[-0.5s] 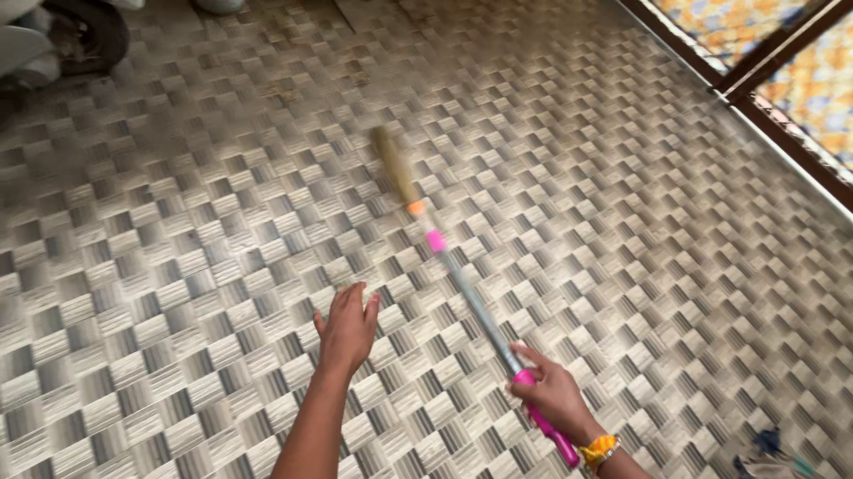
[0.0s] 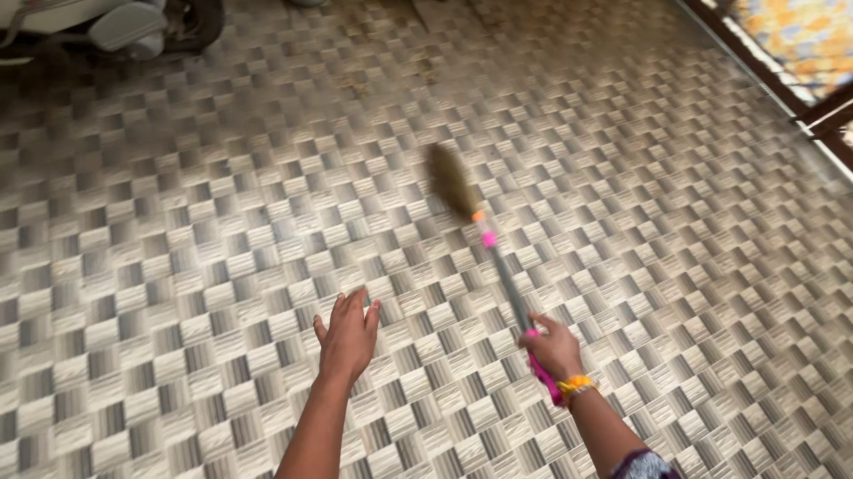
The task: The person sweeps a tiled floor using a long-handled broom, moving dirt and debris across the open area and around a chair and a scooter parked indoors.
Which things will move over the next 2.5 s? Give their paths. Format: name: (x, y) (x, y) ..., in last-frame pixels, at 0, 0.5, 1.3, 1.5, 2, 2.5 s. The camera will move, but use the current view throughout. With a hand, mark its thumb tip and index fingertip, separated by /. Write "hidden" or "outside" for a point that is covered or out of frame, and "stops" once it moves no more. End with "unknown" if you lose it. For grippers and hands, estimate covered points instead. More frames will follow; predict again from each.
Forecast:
grass broom with pink and grey handle: (503, 271) (489, 316) (211, 456) outside outside outside
left hand: (376, 305)/(362, 292) (355, 334)/(340, 318) outside outside outside outside
right hand: (522, 341)/(532, 313) (543, 406)/(545, 371) outside outside outside outside

